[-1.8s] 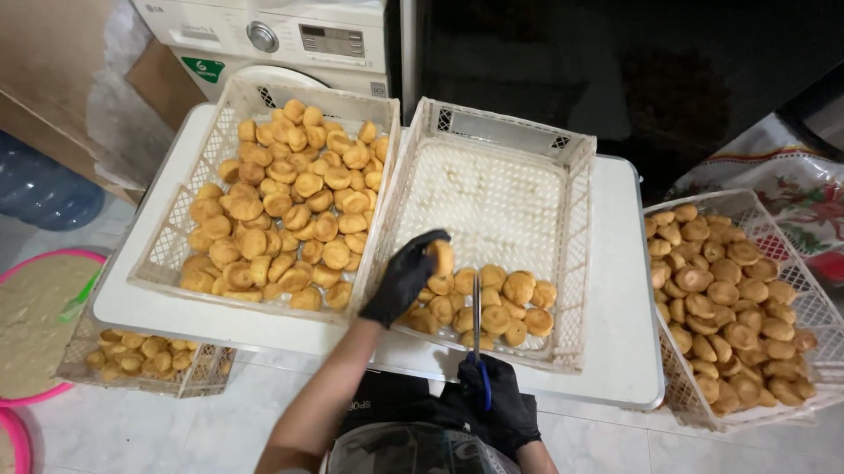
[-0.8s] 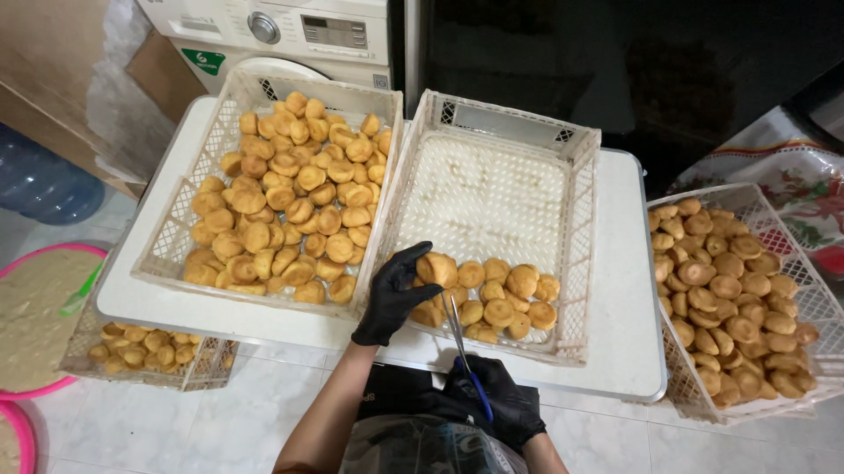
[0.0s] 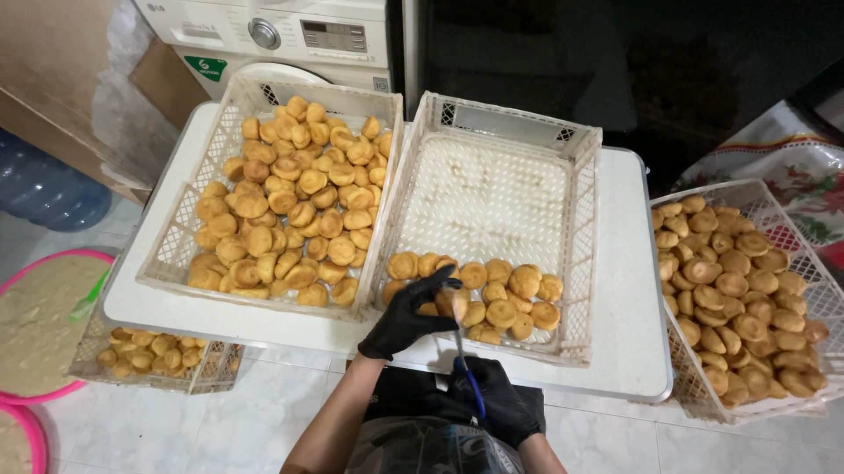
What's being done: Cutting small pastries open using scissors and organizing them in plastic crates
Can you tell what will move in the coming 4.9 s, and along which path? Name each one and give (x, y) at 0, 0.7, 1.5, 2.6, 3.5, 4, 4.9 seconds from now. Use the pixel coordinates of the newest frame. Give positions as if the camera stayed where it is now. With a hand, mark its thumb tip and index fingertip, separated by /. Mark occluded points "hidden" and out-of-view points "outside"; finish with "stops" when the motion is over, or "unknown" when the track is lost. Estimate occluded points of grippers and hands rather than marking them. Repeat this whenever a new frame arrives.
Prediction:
blue-handled scissors: (460, 350) (478, 337) (533, 326) (478, 342) (469, 341) (478, 334) (532, 330)
round golden pastry: (452, 302) (370, 187) hidden hidden hidden hidden hidden
round golden pastry: (525, 280) (525, 280) (535, 278) (451, 255) (463, 290) (464, 285) hidden
left hand: (456, 326)/(451, 268) (376, 220)/(376, 201) (542, 296)/(542, 279) (458, 274)/(444, 237) (467, 315)/(464, 265) (452, 298)/(460, 263) (533, 286)/(541, 271)
right hand: (461, 389)/(466, 364) (462, 363)/(469, 370) (511, 347)/(508, 354) (467, 380)/(478, 353) (464, 383)/(469, 368) (467, 354)/(473, 358) (514, 352)/(506, 359)

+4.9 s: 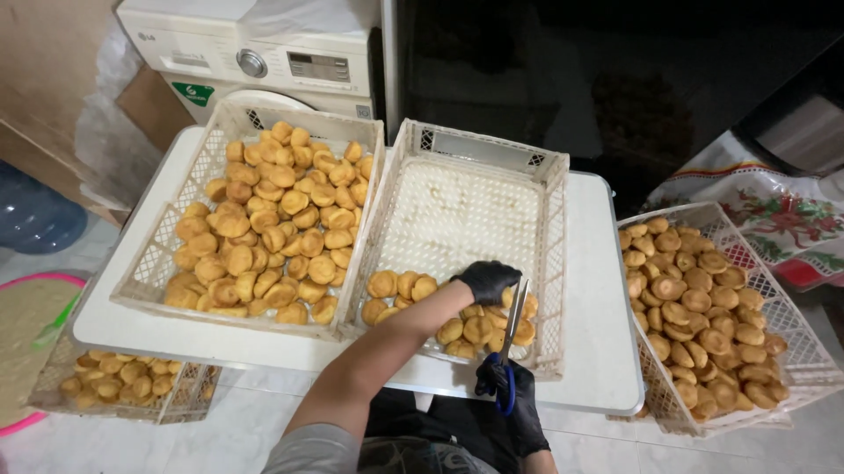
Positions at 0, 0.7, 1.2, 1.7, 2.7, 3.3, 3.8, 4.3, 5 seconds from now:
blue-handled scissors: (506, 345) (479, 348) (453, 368) (452, 363) (498, 351) (503, 346) (466, 350) (446, 360) (447, 357)
round golden pastry: (509, 295) (448, 300) (426, 283) (437, 296) hidden hidden hidden hidden hidden
round golden pastry: (529, 305) (529, 305) (529, 305) (529, 305) (529, 305) (521, 283) (422, 284) (414, 284) (422, 307)
left hand: (508, 303)/(515, 289) (456, 313)/(456, 277) (426, 282)/(428, 260) (434, 294)/(440, 275) (530, 310)/(541, 287) (524, 296)/(517, 282) (417, 284)/(420, 260) (423, 308)/(406, 263) (425, 328)/(422, 283)
right hand: (489, 366)/(482, 374) (463, 366)/(465, 370) (456, 402)/(455, 378) (451, 399)/(451, 377) (492, 362)/(490, 373) (485, 374)/(485, 373) (453, 377)/(457, 377) (455, 385)/(459, 384) (445, 389)/(447, 387)

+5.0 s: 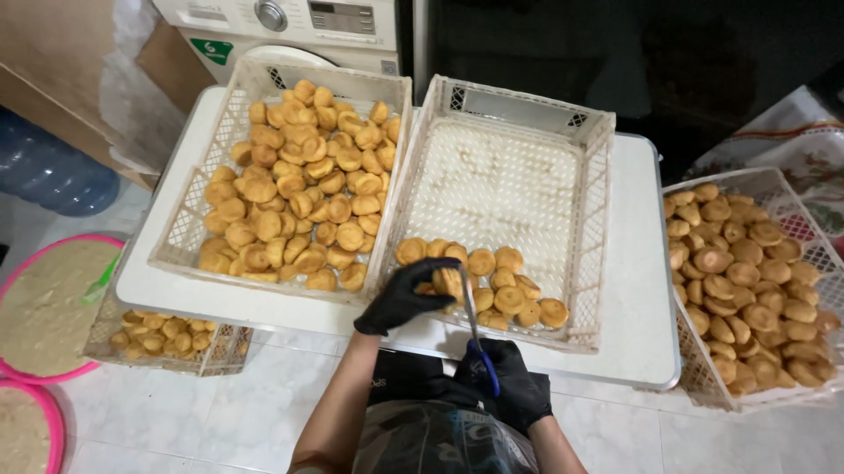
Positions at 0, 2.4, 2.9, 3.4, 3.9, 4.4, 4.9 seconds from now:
blue-handled scissors: (473, 329) (461, 334) (488, 323) (498, 319) (488, 323) (467, 329) (465, 332)
round golden pastry: hidden (451, 290) (335, 225) hidden hidden hidden hidden
round golden pastry: hidden (450, 258) (450, 258) (455, 264) (445, 248) (433, 255) (448, 283)
left hand: (452, 301)/(450, 255) (450, 285)/(462, 270) (439, 269)/(412, 222) (449, 278)/(458, 255) (441, 249)/(442, 227) (431, 256)/(429, 233) (447, 286)/(457, 267)
right hand: (470, 361)/(473, 359) (469, 370)/(465, 349) (476, 351)/(475, 348) (483, 345)/(486, 346) (474, 351)/(475, 353) (469, 364)/(473, 347) (491, 356)/(475, 343)

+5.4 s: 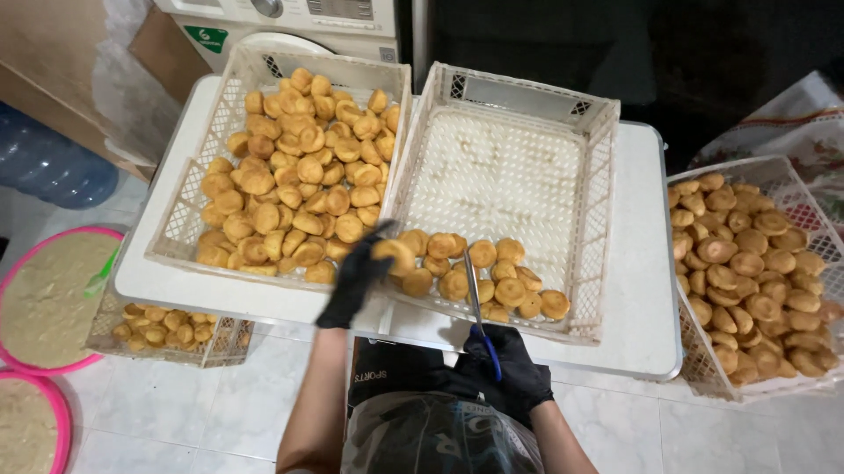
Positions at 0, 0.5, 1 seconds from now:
round golden pastry: (392, 257) (327, 272) (327, 272)
left hand: (398, 256)/(386, 225) (448, 249)/(450, 223) (441, 238)/(442, 214)

